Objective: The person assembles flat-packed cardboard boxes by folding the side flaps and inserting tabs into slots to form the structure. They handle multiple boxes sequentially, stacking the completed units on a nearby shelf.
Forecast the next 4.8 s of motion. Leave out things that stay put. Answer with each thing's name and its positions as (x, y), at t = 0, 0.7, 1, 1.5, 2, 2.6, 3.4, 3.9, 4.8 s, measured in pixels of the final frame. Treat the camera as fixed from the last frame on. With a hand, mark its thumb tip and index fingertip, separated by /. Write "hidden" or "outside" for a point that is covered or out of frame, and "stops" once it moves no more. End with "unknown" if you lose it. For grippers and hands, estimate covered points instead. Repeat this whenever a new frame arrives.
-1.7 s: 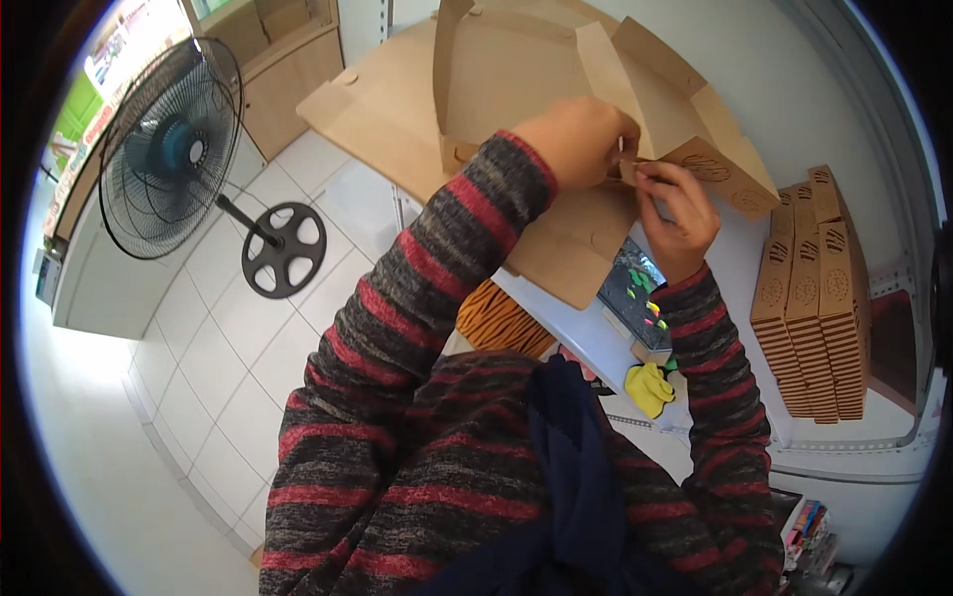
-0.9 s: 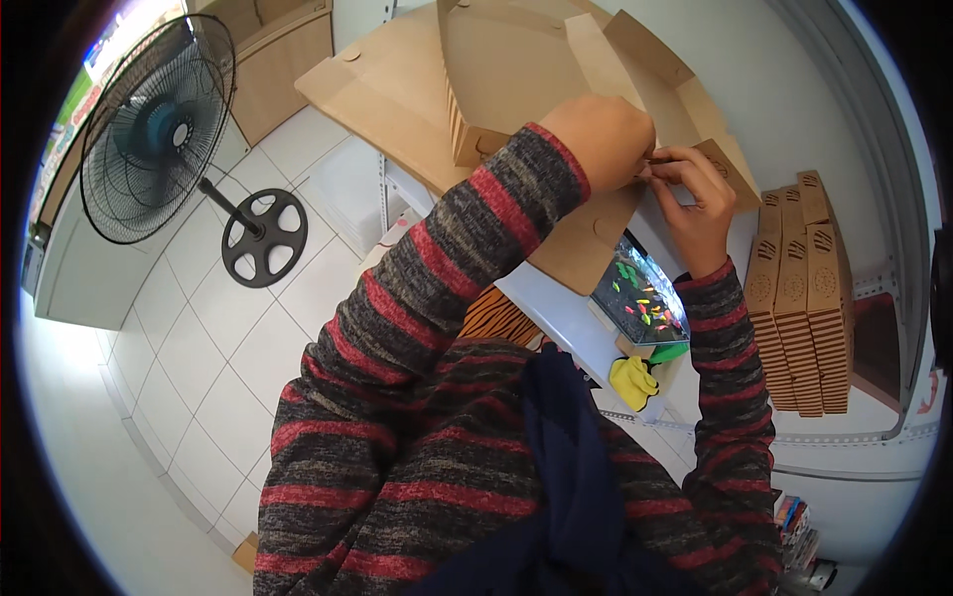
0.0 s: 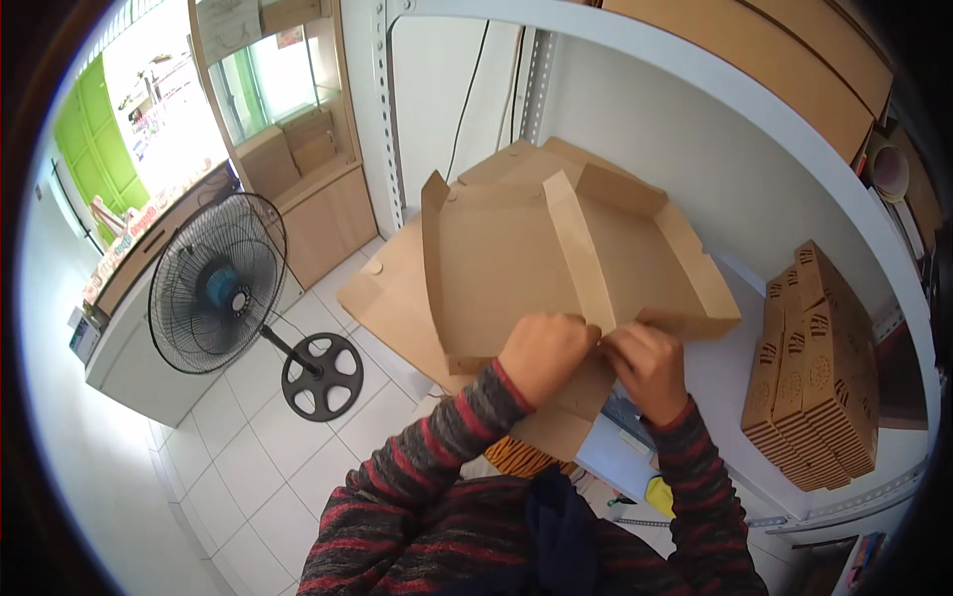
brown cardboard donut box: (573, 261) (580, 275) (570, 288) (530, 268) (529, 258) (535, 256) (560, 252) (550, 233) (518, 220)
left hand: (579, 346)/(581, 341) (540, 356)/(545, 354) (467, 306)/(478, 291) (398, 298)/(380, 253) (452, 384)/(387, 300) (422, 316)/(384, 259) (468, 364)/(474, 362) (418, 281)/(426, 281) (501, 325)/(517, 303)
right hand: (616, 350)/(614, 342) (733, 381)/(755, 358) (724, 325)/(739, 292) (656, 394)/(644, 329) (672, 273)/(679, 265) (658, 288)/(666, 259) (666, 346)/(669, 320) (639, 348)/(640, 338) (575, 344)/(570, 338)

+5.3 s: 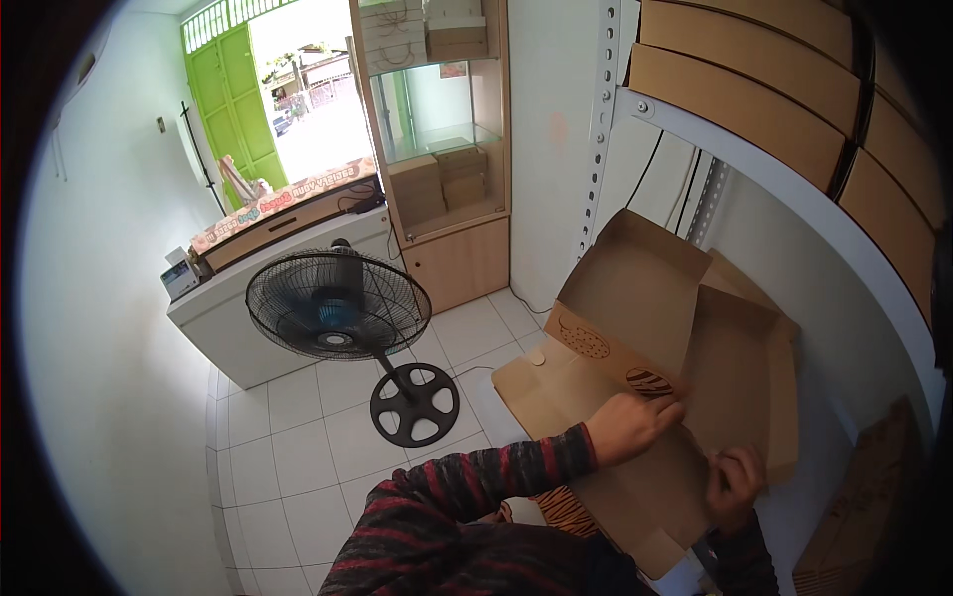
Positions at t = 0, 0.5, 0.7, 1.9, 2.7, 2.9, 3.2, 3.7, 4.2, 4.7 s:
brown cardboard donut box: (685, 335) (679, 351) (676, 356) (689, 366) (693, 361) (693, 361) (692, 362) (697, 364) (710, 373) (710, 373)
left hand: (660, 426)/(670, 412) (663, 432)/(674, 420) (661, 430)/(673, 418) (666, 447)/(665, 444) (652, 454)/(677, 438) (652, 449)/(671, 437) (652, 446)/(665, 440) (653, 447)/(664, 441) (750, 476)/(762, 453) (745, 459)/(755, 460)
right hand: (715, 464)/(716, 462) (709, 470)/(709, 470) (709, 471)/(709, 470) (676, 482)/(676, 478) (680, 465)/(687, 455) (681, 456)/(693, 443) (681, 459)/(690, 454) (686, 461)/(697, 452) (754, 512)/(779, 500) (749, 493)/(761, 482)

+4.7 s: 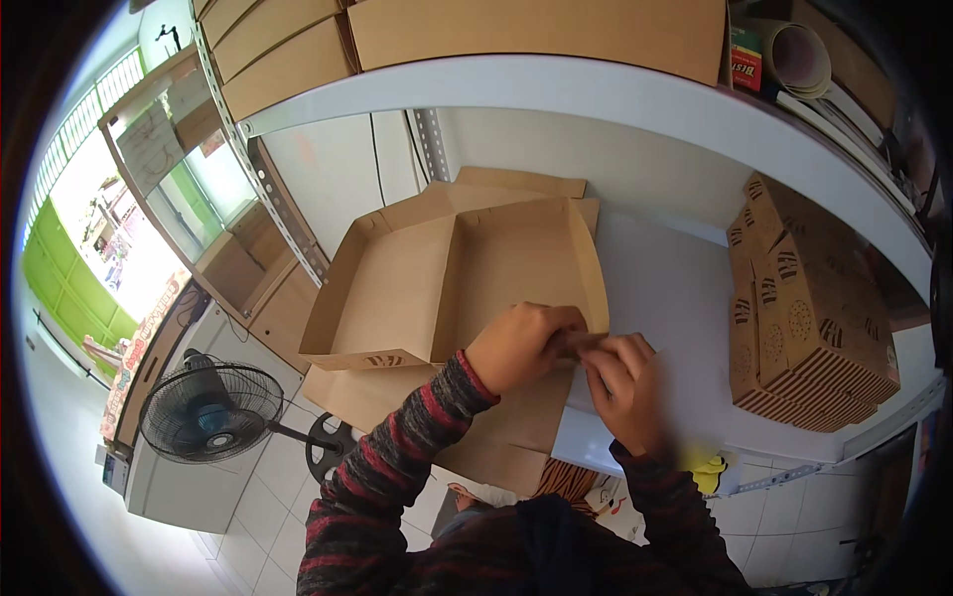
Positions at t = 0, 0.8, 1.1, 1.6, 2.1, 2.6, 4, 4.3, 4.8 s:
brown cardboard donut box: (454, 283) (461, 290) (459, 290) (459, 293) (457, 291) (500, 326) (472, 265) (474, 271) (468, 331)
left hand: (561, 336)/(574, 331) (560, 363)/(579, 354) (557, 374)/(581, 363) (572, 391)/(581, 379) (569, 381)/(565, 372) (387, 385)/(347, 360) (363, 271)/(365, 240) (363, 279)/(366, 255) (349, 346)/(353, 302)
right hand: (592, 365)/(592, 349) (594, 388)/(596, 385) (593, 387)/(595, 386) (593, 386)/(601, 375) (583, 380)/(590, 381) (553, 506)/(534, 465) (591, 236)/(584, 228) (601, 258)/(599, 244) (627, 339)/(620, 286)

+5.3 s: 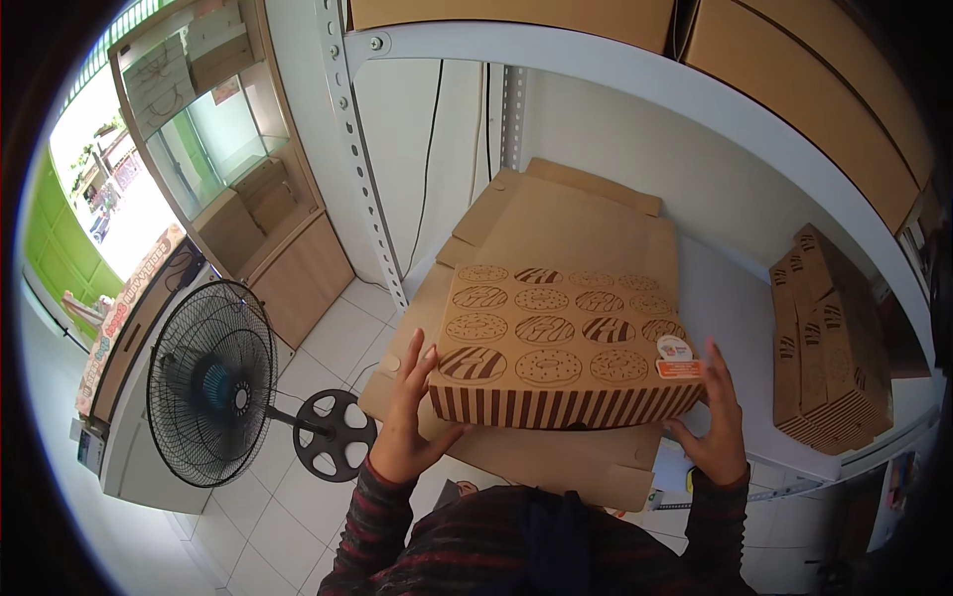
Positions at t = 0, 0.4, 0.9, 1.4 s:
brown cardboard donut box: (563, 343) (557, 335) (548, 313) (543, 303)
left hand: (460, 424)/(431, 347) (446, 397)/(430, 344) (444, 358)/(376, 310) (564, 418)/(545, 409)
right hand: (668, 424)/(700, 358) (662, 417)/(682, 373) (627, 418)/(659, 377) (568, 408)/(602, 361)

